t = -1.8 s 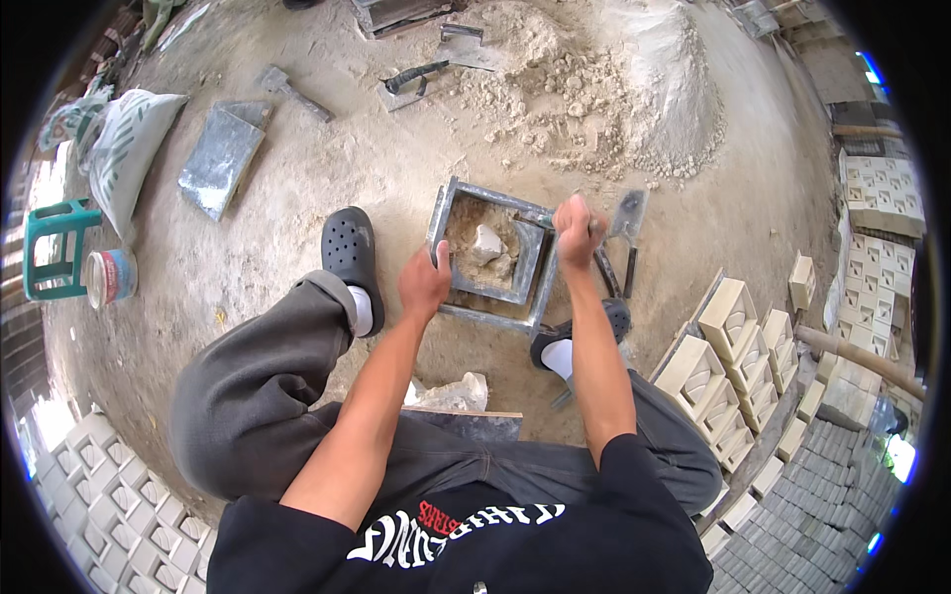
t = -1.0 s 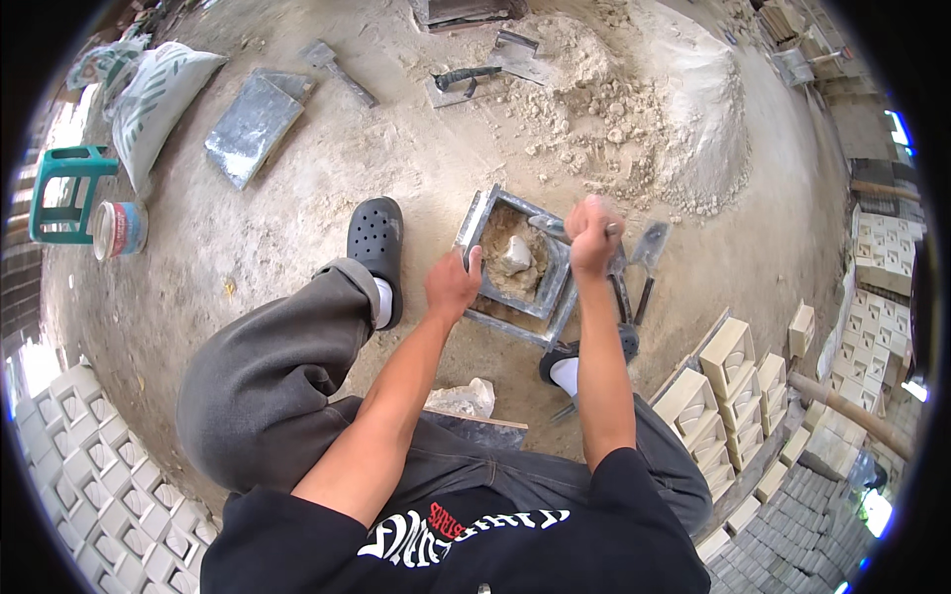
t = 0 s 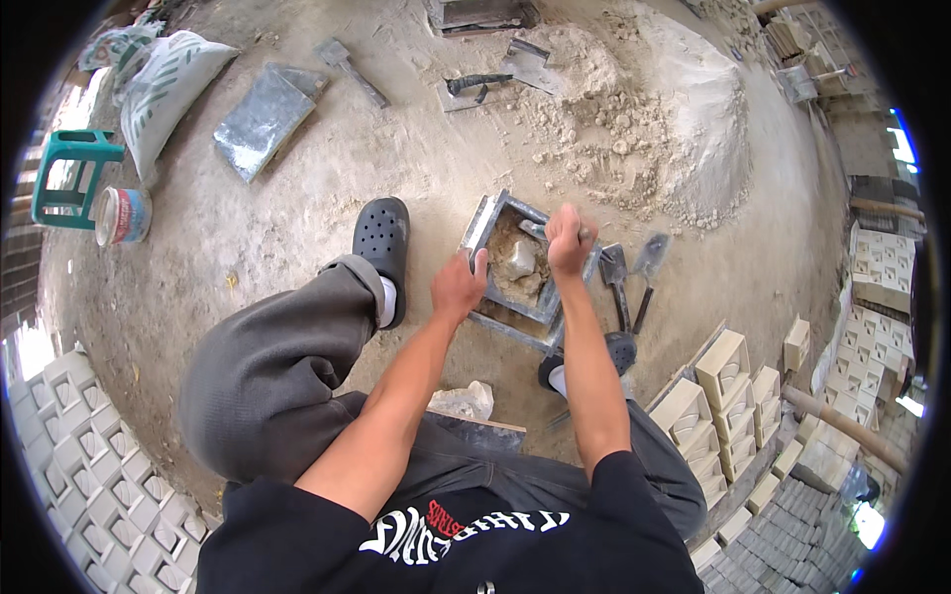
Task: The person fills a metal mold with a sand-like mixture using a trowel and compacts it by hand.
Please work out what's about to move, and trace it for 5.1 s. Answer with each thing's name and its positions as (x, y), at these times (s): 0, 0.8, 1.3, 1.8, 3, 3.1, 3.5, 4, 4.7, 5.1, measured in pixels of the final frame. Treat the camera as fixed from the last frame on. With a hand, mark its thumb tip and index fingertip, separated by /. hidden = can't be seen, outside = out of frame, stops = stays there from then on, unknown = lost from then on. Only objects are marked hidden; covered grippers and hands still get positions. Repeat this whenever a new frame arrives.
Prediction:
metal tamping tool with green-collared handle: (550, 233) (542, 227) (519, 215) (525, 230) (529, 218) (545, 232) (522, 224) (524, 229) (518, 235) (519, 244)
right hand: (568, 199)/(564, 231) (544, 203)/(545, 232) (529, 202)/(531, 233) (539, 210)/(540, 239) (545, 194)/(546, 225) (547, 201)/(547, 230) (535, 205)/(534, 232) (531, 211)/(534, 238) (538, 214)/(536, 242) (534, 227)/(534, 255)

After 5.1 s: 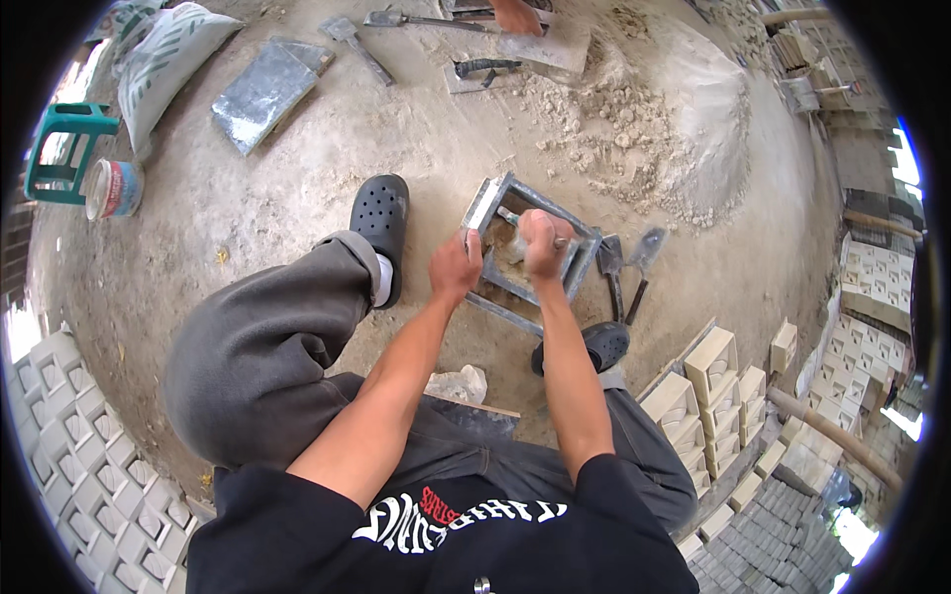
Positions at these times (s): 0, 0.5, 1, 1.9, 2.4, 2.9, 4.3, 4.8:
metal tamping tool with green-collared handle: (526, 226) (520, 237) (516, 237) (512, 247) (518, 250) (524, 259) (532, 279) (543, 289)
right hand: (542, 209)/(540, 238) (528, 218)/(529, 245) (537, 225)/(536, 255) (532, 233)/(531, 263) (534, 235)/(533, 266) (555, 241)/(541, 271) (553, 252)/(545, 285) (562, 265)/(558, 297)

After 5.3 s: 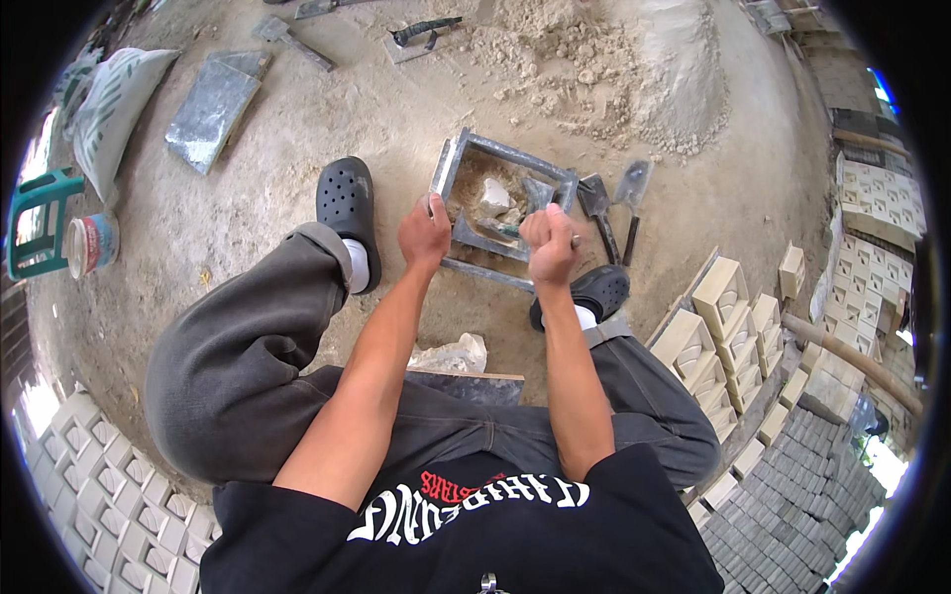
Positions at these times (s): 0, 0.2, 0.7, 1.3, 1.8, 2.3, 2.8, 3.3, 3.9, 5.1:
metal tamping tool with green-collared handle: (525, 232) (519, 232) (561, 201) (552, 195) (549, 189) (555, 204) (564, 218) (550, 294) (549, 284) (549, 291)
left hand: (438, 196)/(436, 206) (439, 196)/(437, 207) (446, 196)/(437, 191) (447, 196)/(439, 190) (445, 196)/(439, 192) (443, 190)/(435, 195) (431, 184)/(424, 186) (440, 189)/(425, 187) (450, 191)/(439, 177) (446, 191)/(444, 185)
right hand: (551, 207)/(545, 242) (553, 204)/(546, 241) (591, 175)/(576, 211) (577, 166)/(564, 203) (563, 159)/(551, 196) (584, 185)/(552, 204) (589, 199)/(558, 223) (603, 265)/(580, 300) (580, 262)/(570, 297) (587, 268)/(573, 305)

